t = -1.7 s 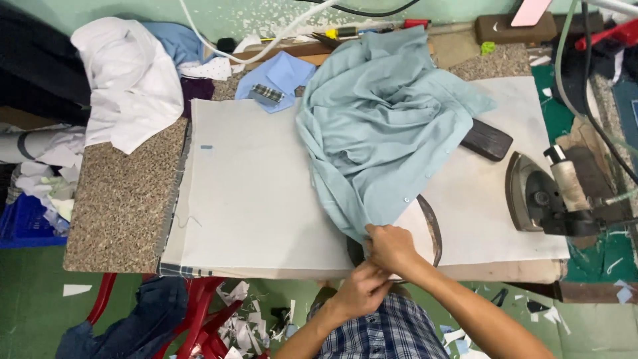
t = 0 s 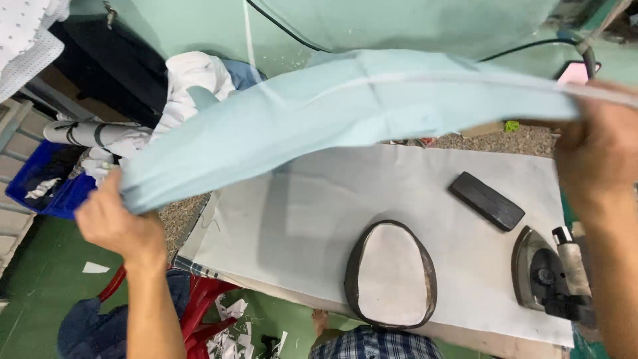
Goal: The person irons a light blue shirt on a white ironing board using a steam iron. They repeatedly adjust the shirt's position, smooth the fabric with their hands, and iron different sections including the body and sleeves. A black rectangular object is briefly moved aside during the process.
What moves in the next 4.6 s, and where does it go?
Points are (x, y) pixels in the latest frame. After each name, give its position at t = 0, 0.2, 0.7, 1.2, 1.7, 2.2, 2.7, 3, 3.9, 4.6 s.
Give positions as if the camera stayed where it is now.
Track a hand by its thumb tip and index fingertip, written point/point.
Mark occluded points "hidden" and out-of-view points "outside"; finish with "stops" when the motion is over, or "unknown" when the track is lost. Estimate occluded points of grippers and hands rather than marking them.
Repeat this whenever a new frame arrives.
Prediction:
light blue shirt: (344, 100) (332, 157) (313, 179) (312, 179) (312, 179) (316, 179) (305, 176) (311, 175) (314, 180) (321, 175)
steam iron: (553, 277) (553, 277) (553, 277) (553, 277) (553, 277) (553, 277) (553, 277) (553, 277) (549, 272) (551, 265)
oval white-topped pressing pad: (391, 274) (391, 274) (391, 274) (391, 274) (391, 274) (391, 274) (395, 282) (269, 283) (137, 211) (137, 211)
left hand: (122, 166)/(115, 169) (203, 215)/(204, 209) (218, 248)/(226, 237) (271, 270)/(269, 243) (338, 274)/(336, 264) (342, 279)/(342, 273) (376, 294)/(366, 278) (234, 308)/(220, 305) (274, 261)/(271, 250) (320, 258)/(320, 249)
right hand: (582, 124)/(565, 90) (486, 188)/(477, 181) (443, 246)/(430, 234) (446, 265)/(466, 253) (442, 263)/(442, 269) (465, 229)/(483, 228) (437, 247)/(436, 253) (425, 242)/(430, 244) (544, 252)/(574, 244) (416, 242)/(410, 231)

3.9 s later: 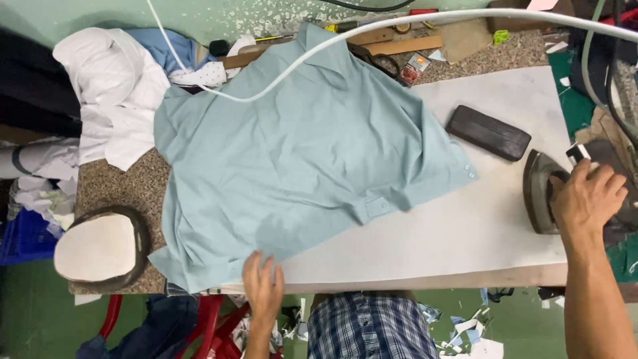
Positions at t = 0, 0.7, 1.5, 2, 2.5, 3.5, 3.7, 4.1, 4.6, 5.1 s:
light blue shirt: (294, 160) (301, 153) (296, 173) (389, 224) (347, 62) (345, 154) (344, 156) (346, 156) (347, 164) (351, 155)
black rectangular block: (488, 133) (488, 133) (488, 133) (488, 133) (488, 133) (488, 133) (488, 133) (488, 133) (488, 133) (516, 122)
left hand: (278, 264)/(272, 256) (326, 245)/(324, 236) (249, 268)/(236, 249) (149, 218)/(154, 197) (31, 163)/(28, 133) (223, 270)/(227, 249) (215, 285)/(221, 256) (346, 256)/(339, 233) (328, 260)/(310, 236) (401, 259)/(382, 231)
right hand: (556, 177)/(591, 164) (421, 197)/(412, 187) (519, 213)/(494, 206) (560, 153)/(561, 158) unknown

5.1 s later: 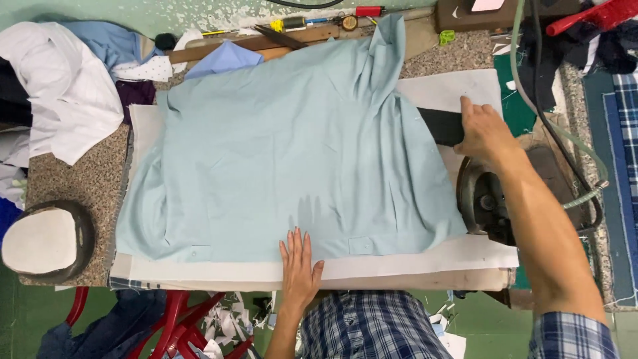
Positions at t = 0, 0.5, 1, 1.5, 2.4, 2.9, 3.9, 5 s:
light blue shirt: (284, 155) (286, 156) (286, 156) (286, 156) (239, 175) (258, 188) (262, 180) (280, 154)
steam iron: (488, 199) (488, 199) (492, 199) (499, 216) (245, 252) (300, 256) (242, 255) (330, 299)
black rectangular block: (444, 127) (379, 248) (277, 253) (263, 176) (241, 149) (241, 149) (241, 149) (251, 142)
left hand: (322, 261)/(307, 233) (396, 254)/(378, 215) (286, 255)/(264, 231) (275, 188)/(265, 166) (193, 263)/(177, 246) (195, 261)/(186, 243) (186, 259)/(169, 243) (258, 158)/(244, 132)
right hand: (455, 150)/(463, 102) (384, 276)/(397, 208) (515, 230)/(521, 194) (492, 207)/(510, 191) (227, 267)/(235, 248) (282, 266)/(295, 246) (222, 270)/(235, 252) (309, 303)/(329, 291)

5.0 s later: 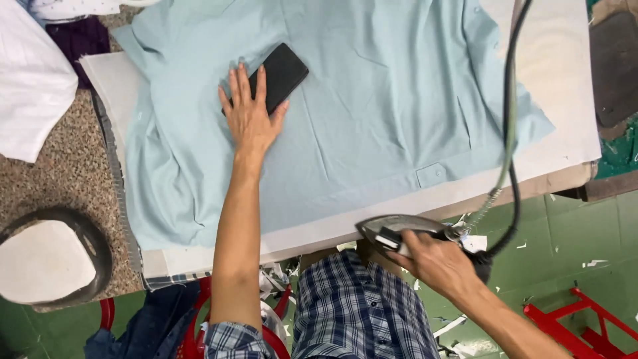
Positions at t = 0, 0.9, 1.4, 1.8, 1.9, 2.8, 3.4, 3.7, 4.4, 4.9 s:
steam iron: (414, 244) (324, 175) (265, 119) (288, 117) (293, 114) (317, 156) (328, 180) (276, 200) (308, 170) (285, 66)
black rectangular block: (269, 82) (271, 202) (275, 202) (261, 169) (252, 149) (250, 218) (266, 239) (252, 236) (252, 234) (271, 146)
left hand: (287, 100)/(260, 68) (286, 212)/(266, 196) (289, 212)/(272, 194) (277, 170)/(251, 155) (269, 146)/(238, 131) (272, 218)/(242, 212) (284, 235)/(256, 240) (267, 229)/(237, 237) (268, 225)/(240, 230) (285, 153)/(264, 133)
right hand: (394, 254)/(409, 236) (308, 182)/(330, 169) (313, 134)/(290, 114) (272, 122)/(293, 104) (275, 116)/(301, 106) (304, 171)/(312, 149) (317, 184)/(317, 158) (278, 207)/(284, 181) (299, 196)/(306, 173) (270, 70)/(297, 62)

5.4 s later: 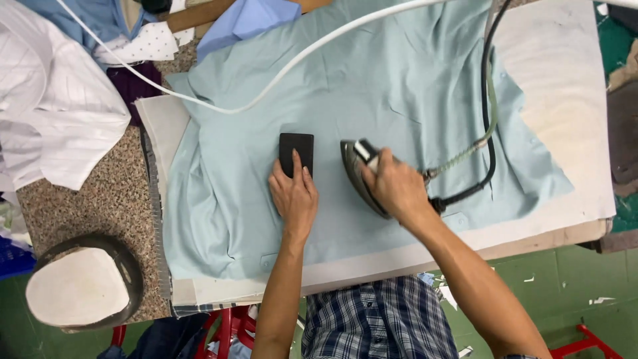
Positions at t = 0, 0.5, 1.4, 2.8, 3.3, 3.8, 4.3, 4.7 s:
steam iron: (379, 179) (392, 180) (588, 85) (564, 89) stops
black rectangular block: (296, 162) (301, 162) (346, 167) (184, 266) (202, 253) (126, 199) (131, 207) (131, 207)
oval white-topped pressing pad: (84, 284) (84, 284) (84, 284) (84, 284) (84, 284) (84, 284) (84, 284) (69, 293)
left hand: (302, 169)/(296, 151) (317, 169)/(301, 152) (367, 176)/(347, 157) (204, 270)/(175, 255) (221, 262)/(192, 242) (146, 203)/(116, 190) (135, 326)/(132, 321) (90, 321)/(111, 312)
right hand: (359, 166)/(381, 167) (379, 172)/(396, 170) (602, 91)/outside (386, 261)/(397, 240) (392, 257)/(397, 246) (388, 262)/(391, 249) (348, 278)/(347, 267) (297, 299)/(292, 290)

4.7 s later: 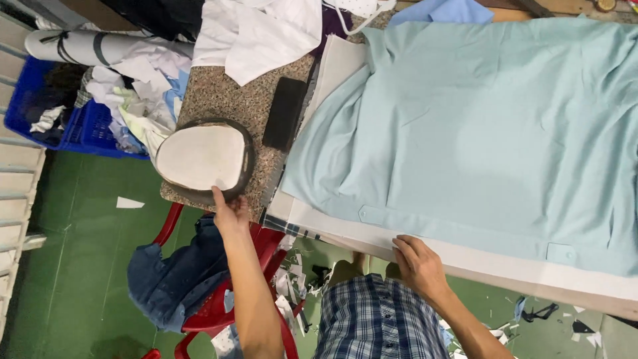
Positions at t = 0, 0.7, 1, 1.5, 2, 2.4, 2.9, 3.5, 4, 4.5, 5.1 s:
light blue shirt: (478, 145) (495, 132) (504, 127) (513, 158) (510, 179) (570, 41) (509, 111) (509, 111) (503, 94) (500, 151) (494, 149)
oval white-topped pressing pad: (204, 160) (357, 269) (460, 261) (477, 288) (477, 288) (477, 288) (477, 288) (592, 256) outside stops
left hand: (214, 188)/(225, 192) (317, 281)/(290, 262) (413, 255)/(393, 238) (444, 251)/(453, 221) (338, 217)/(332, 210) (376, 25)/outside (378, 184)/(391, 179) (373, 184)/(387, 175) (366, 162)/(379, 153) (377, 243)/(389, 237) (449, 202)/(457, 189)
right hand: (396, 250)/(396, 239) (477, 208)/(463, 198) (534, 206)/(513, 185) (539, 304)/(522, 292) (593, 287)/(577, 268) outside (571, 229)/(593, 223) (524, 223)/(526, 219) (522, 141)/(516, 130) (627, 229)/(621, 212) (522, 256)/(559, 239)

